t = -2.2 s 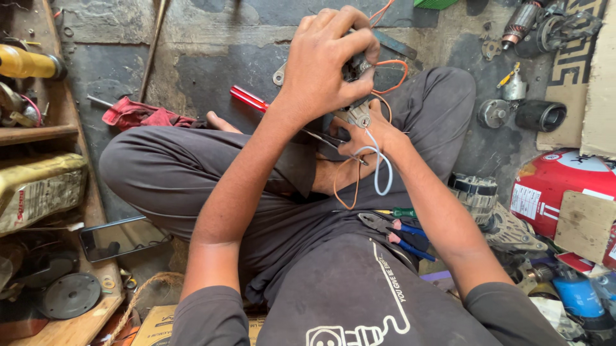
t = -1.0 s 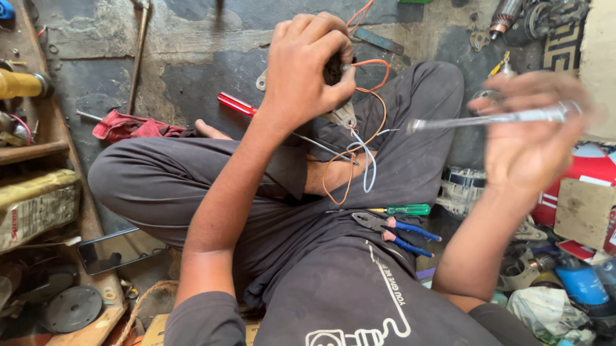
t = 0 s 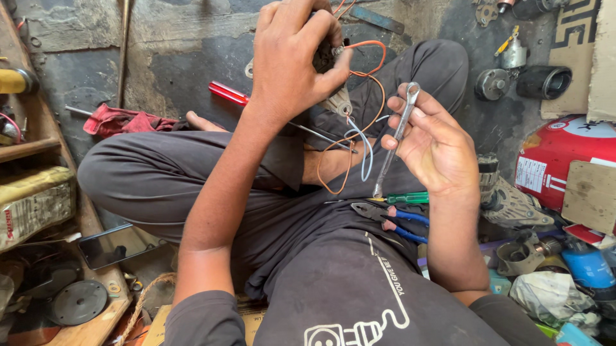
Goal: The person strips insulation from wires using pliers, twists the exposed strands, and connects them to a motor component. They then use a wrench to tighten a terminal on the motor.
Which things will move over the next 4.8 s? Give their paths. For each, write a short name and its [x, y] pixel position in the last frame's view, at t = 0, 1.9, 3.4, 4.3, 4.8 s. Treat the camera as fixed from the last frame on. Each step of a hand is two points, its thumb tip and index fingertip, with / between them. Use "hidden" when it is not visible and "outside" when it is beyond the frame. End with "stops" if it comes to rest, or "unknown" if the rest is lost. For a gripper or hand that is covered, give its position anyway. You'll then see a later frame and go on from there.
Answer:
silver ring wrench: [396, 140] [374, 9] [405, 20] [406, 66] [370, 107]
left hand: [341, 58]/[328, 41] [336, 62]/[326, 35] [324, 60]/[335, 44] [327, 61]/[335, 50] [329, 58]/[335, 49]
right hand: [419, 111]/[406, 89] outside [396, 26]/[393, 18] [403, 65]/[395, 58] [364, 98]/[359, 92]

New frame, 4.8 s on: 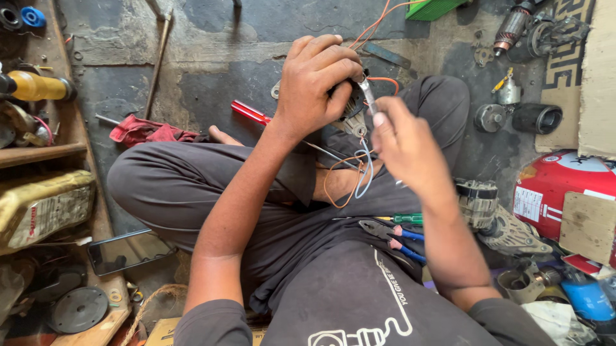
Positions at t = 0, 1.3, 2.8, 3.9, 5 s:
silver ring wrench: [381, 127] [421, 89] [407, 103] [404, 106] [409, 96]
round metal alternator with wires: [341, 96] [341, 92] [342, 84] stops
left hand: [347, 82]/[353, 74] [350, 83]/[354, 73] [350, 75]/[351, 69] [347, 74]/[350, 66] [349, 73]/[353, 54]
right hand: [376, 118]/[371, 113] [400, 84]/[397, 76] [384, 88]/[387, 84] [381, 87]/[385, 84] [383, 83]/[391, 80]

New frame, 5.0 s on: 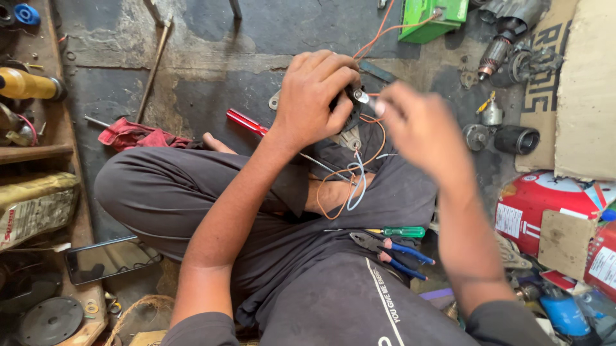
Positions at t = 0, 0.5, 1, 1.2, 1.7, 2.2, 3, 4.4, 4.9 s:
silver ring wrench: [402, 120] [422, 95] [415, 78] [378, 136] [412, 65] [391, 133] [406, 116] [423, 113] [413, 77]
left hand: [347, 97]/[351, 79] [348, 94]/[352, 79] [348, 96]/[350, 82] [349, 95]/[351, 82] [345, 92]/[349, 78] [346, 93]/[349, 78] [345, 97]/[349, 82] [345, 98]/[351, 80] [337, 92]/[353, 61]
right hand: [378, 107]/[385, 103] [385, 89]/[401, 99] [373, 87]/[394, 75] [364, 107]/[368, 109] [373, 87]/[381, 81] [369, 101]/[361, 101] [369, 97]/[384, 95] [389, 95]/[396, 95] [369, 90]/[376, 81]

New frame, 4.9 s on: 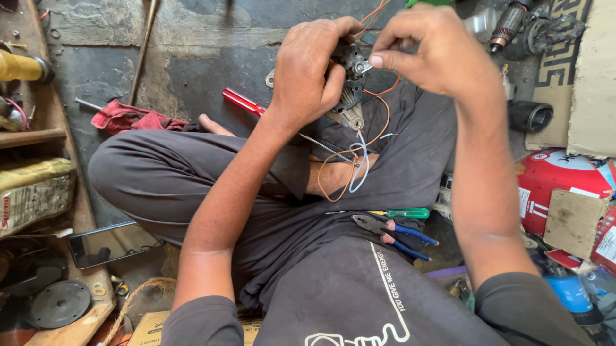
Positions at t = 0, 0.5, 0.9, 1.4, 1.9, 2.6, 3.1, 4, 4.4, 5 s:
silver ring wrench: [422, 45] [427, 88] [424, 38] [423, 86] [423, 40] [428, 56] [429, 30] [396, 112] [428, 53] [411, 108]
left hand: [336, 63]/[354, 27] [335, 59]/[348, 19] [337, 60]/[350, 20] [336, 55]/[347, 19] [337, 57]/[348, 22] [354, 70]/[358, 27] [350, 106]/[363, 28] [353, 100]/[365, 7] [355, 106]/[371, 11] [355, 106]/[367, 11]
right hand: [372, 61]/[379, 51] [395, 68]/[392, 66] [381, 61]/[390, 49] [391, 63]/[400, 64] [376, 59]/[387, 49] [378, 61]/[388, 49] [376, 59]/[385, 46] [368, 79]/[375, 71] [382, 66]/[381, 54] [380, 77]/[387, 75]

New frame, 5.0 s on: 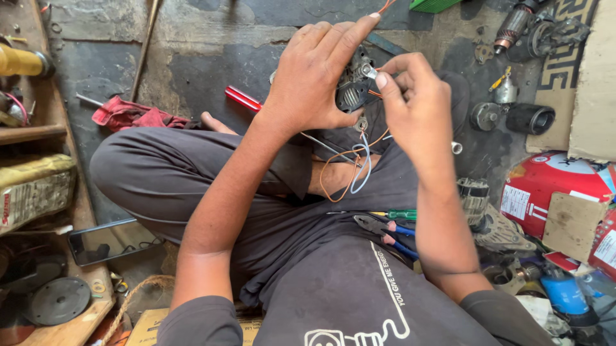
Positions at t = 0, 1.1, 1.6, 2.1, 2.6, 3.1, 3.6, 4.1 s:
silver ring wrench: [412, 109] [437, 70] [445, 69] [439, 72] [429, 74] stops
left hand: [356, 106]/[371, 10] [288, 39]/outside [290, 33]/outside [294, 34]/outside [298, 33]/outside [298, 34]/outside [300, 31]/outside [301, 31]/outside
right hand: [382, 77]/[388, 75] [392, 64]/[396, 55] [414, 59]/[417, 52] [402, 63]/[406, 56] [388, 68]/[395, 56] stops

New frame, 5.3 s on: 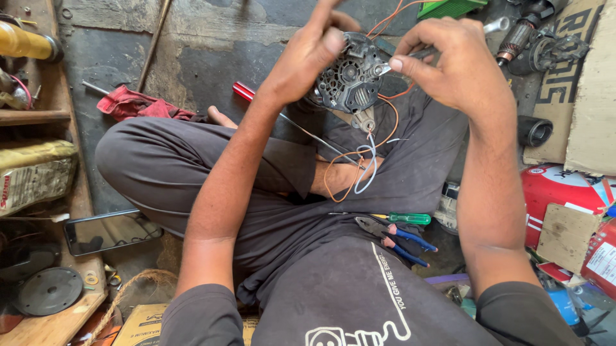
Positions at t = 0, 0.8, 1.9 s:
silver ring wrench: [440, 47] [431, 66] [438, 50]
left hand: [342, 45]/[351, 1] [355, 116]/[353, 30] [356, 119]/[356, 38]
right hand: [391, 61]/[404, 53] [388, 79]/[395, 67] [388, 79]/[397, 70]

